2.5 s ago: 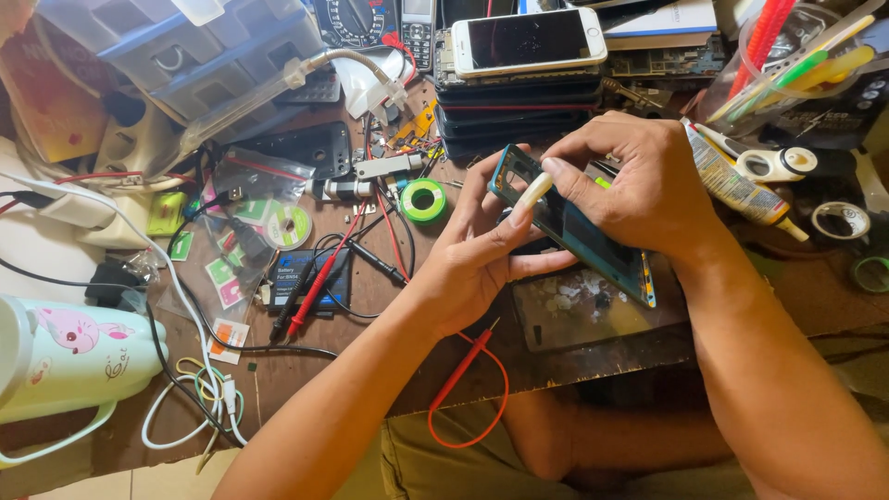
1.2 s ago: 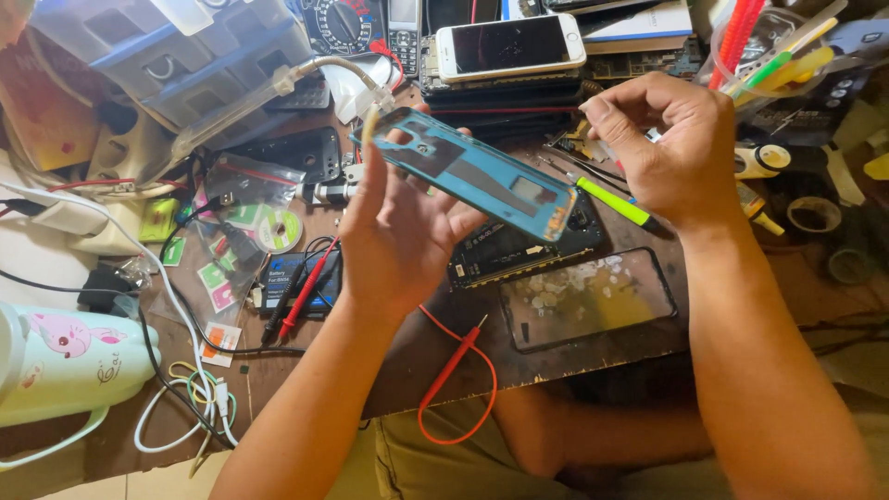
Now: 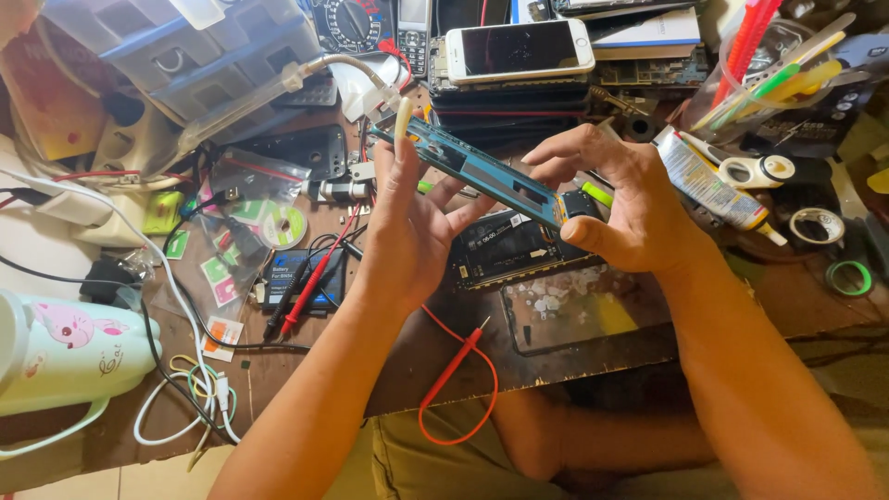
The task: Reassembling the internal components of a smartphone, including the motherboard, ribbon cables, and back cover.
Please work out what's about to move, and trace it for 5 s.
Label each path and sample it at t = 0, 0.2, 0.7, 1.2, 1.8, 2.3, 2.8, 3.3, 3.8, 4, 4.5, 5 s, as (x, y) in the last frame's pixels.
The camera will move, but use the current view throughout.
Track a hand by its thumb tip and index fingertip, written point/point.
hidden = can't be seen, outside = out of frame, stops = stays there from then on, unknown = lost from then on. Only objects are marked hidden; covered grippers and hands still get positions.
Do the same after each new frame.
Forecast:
teal phone back cover: (472, 169) (468, 170) (470, 170) (424, 165) (432, 172) (442, 171) (412, 161) (377, 153) (362, 155) (371, 158) (425, 178) (437, 184)
black phone body with exposed battery: (525, 243) (525, 243) (525, 243) (525, 243) (518, 243) (520, 243) (516, 242) (511, 241) (525, 246) (546, 231) (551, 158) (551, 132)
left hand: (402, 154)/(421, 126) (398, 154)/(421, 125) (446, 167)/(432, 118) (356, 141)/(441, 127) (370, 151)/(435, 135) (402, 158)/(424, 126) (355, 148)/(397, 112) (312, 143)/(372, 111) (301, 146)/(364, 107) (308, 148)/(373, 107) (364, 149)/(450, 133) (381, 155)/(473, 128)
right hand: (552, 235)/(535, 163) (540, 238)/(537, 161) (536, 251)/(540, 159) (558, 258)/(540, 174) (539, 287)/(519, 210) (542, 287)/(520, 207) (538, 280)/(526, 195) (532, 242)/(512, 200) (557, 230)/(535, 214) (591, 215)/(572, 193) (606, 155)/(605, 127) (600, 147)/(608, 120)

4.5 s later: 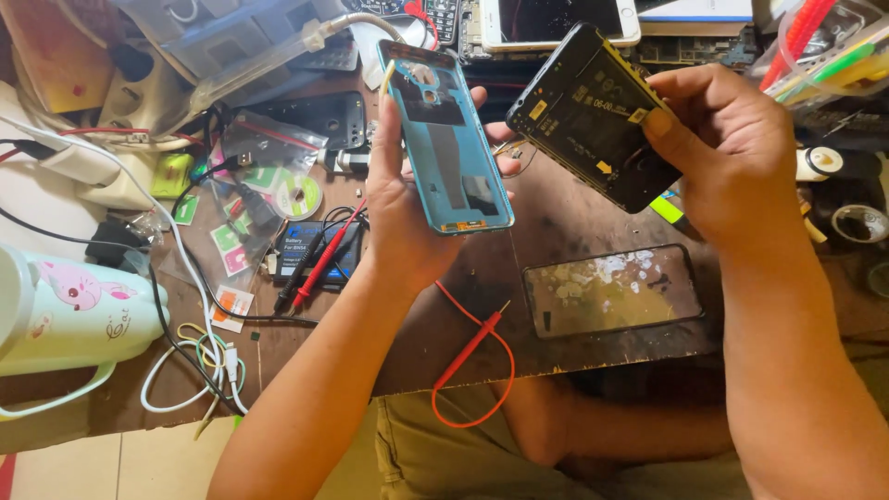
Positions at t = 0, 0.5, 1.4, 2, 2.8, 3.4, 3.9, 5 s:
teal phone back cover: (446, 139) (461, 146) (479, 157) (483, 161) (463, 145) (481, 146) (490, 152) (527, 180)
black phone body with exposed battery: (600, 119) (606, 87) (568, 153) (581, 158) (673, 142) (747, 92) (701, 117) (626, 145)
left hand: (381, 103)/(477, 89) (400, 108)/(505, 84) (418, 112)/(503, 83) (424, 111)/(524, 97) (397, 110)/(490, 83) (426, 121)/(490, 93) (444, 128)/(502, 103) (509, 157)/(531, 152)
right hand: (650, 122)/(652, 90) (646, 112)/(657, 81) (621, 134)/(600, 118) (598, 150)/(569, 149) (659, 129)/(679, 117) (758, 97)/(694, 34) (802, 52)/(620, 91) (664, 119)/(601, 114)

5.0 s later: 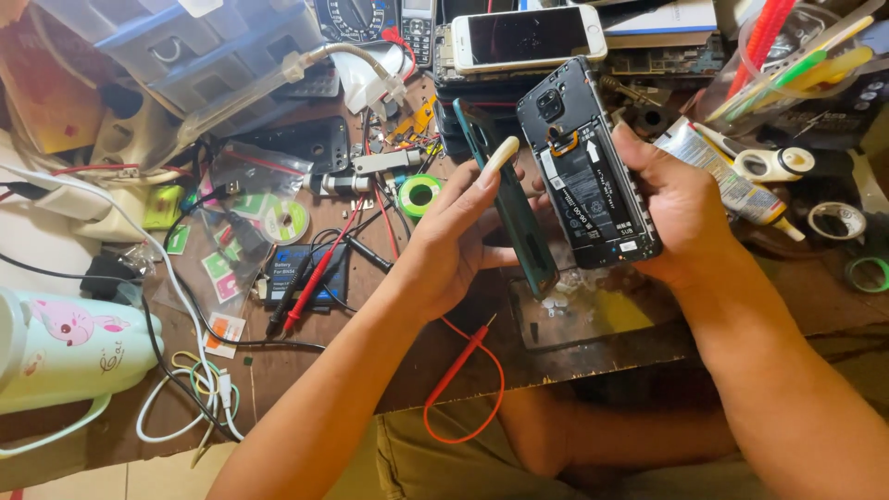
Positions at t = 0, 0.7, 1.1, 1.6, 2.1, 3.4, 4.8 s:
teal phone back cover: (506, 199) (512, 199) (513, 200) (521, 201) (522, 202) (532, 191) (550, 181)
black phone body with exposed battery: (589, 164) (569, 181) (562, 185) (556, 188) (550, 191) (551, 195) hidden
left hand: (486, 179)/(508, 173) (499, 169)/(518, 160) (504, 171)/(519, 163) (518, 172)/(522, 165) (525, 177)/(513, 166) (546, 187)/(501, 146) (518, 191)/(533, 178)
right hand: (629, 136)/(571, 134) (581, 151)/(561, 143) (588, 151)/(552, 154) (586, 158)/(555, 148) (559, 162)/(523, 150) (547, 180)/(523, 158) (559, 235)/(539, 166)

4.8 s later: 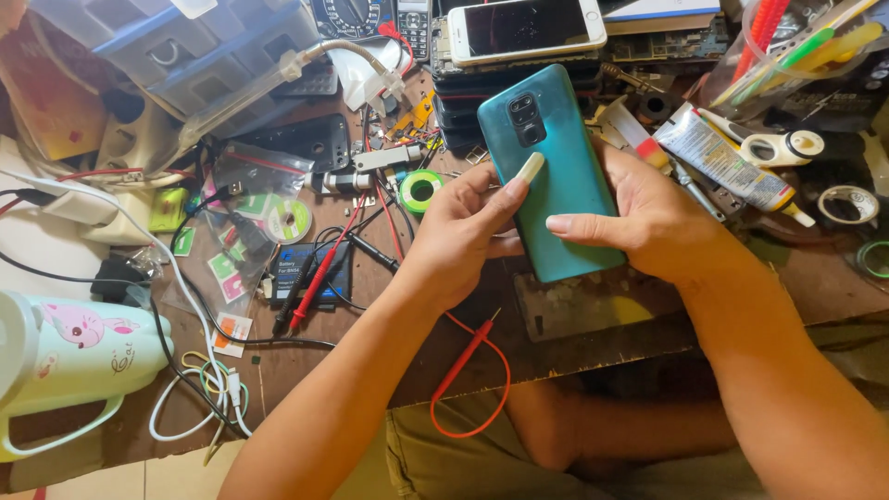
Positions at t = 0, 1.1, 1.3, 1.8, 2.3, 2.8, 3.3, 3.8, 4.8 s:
teal phone back cover: (551, 174) (544, 209) (532, 187) (494, 156) (496, 153) (522, 160) (550, 205) (550, 214) (532, 283)
left hand: (519, 185)/(535, 171) (495, 166)/(524, 179) (484, 159)/(510, 174) (435, 145)/(460, 146) (440, 147)/(465, 149) (467, 160)/(487, 134) (497, 181)/(518, 176) (507, 184)/(530, 178) (539, 224)/(554, 229)
right hand: (562, 229)/(540, 159) (562, 216)/(545, 164) (554, 198)/(556, 142) (569, 186)/(568, 119) (576, 176)/(565, 114) (622, 131)/(609, 154) (606, 155)/(581, 165) (612, 141)/(589, 140) (578, 175)/(577, 201)

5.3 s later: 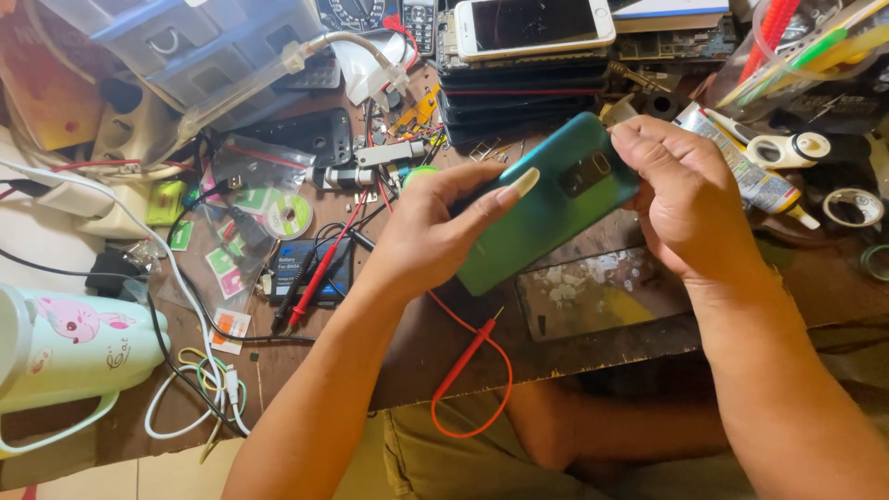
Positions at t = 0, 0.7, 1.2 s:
teal phone back cover: (545, 204) (542, 164) (485, 123)
left hand: (511, 200)/(517, 184) (494, 174)/(510, 155) (472, 165)/(474, 141)
right hand: (627, 136)/(607, 158) (653, 125)/(583, 142) (540, 216)/(566, 218)

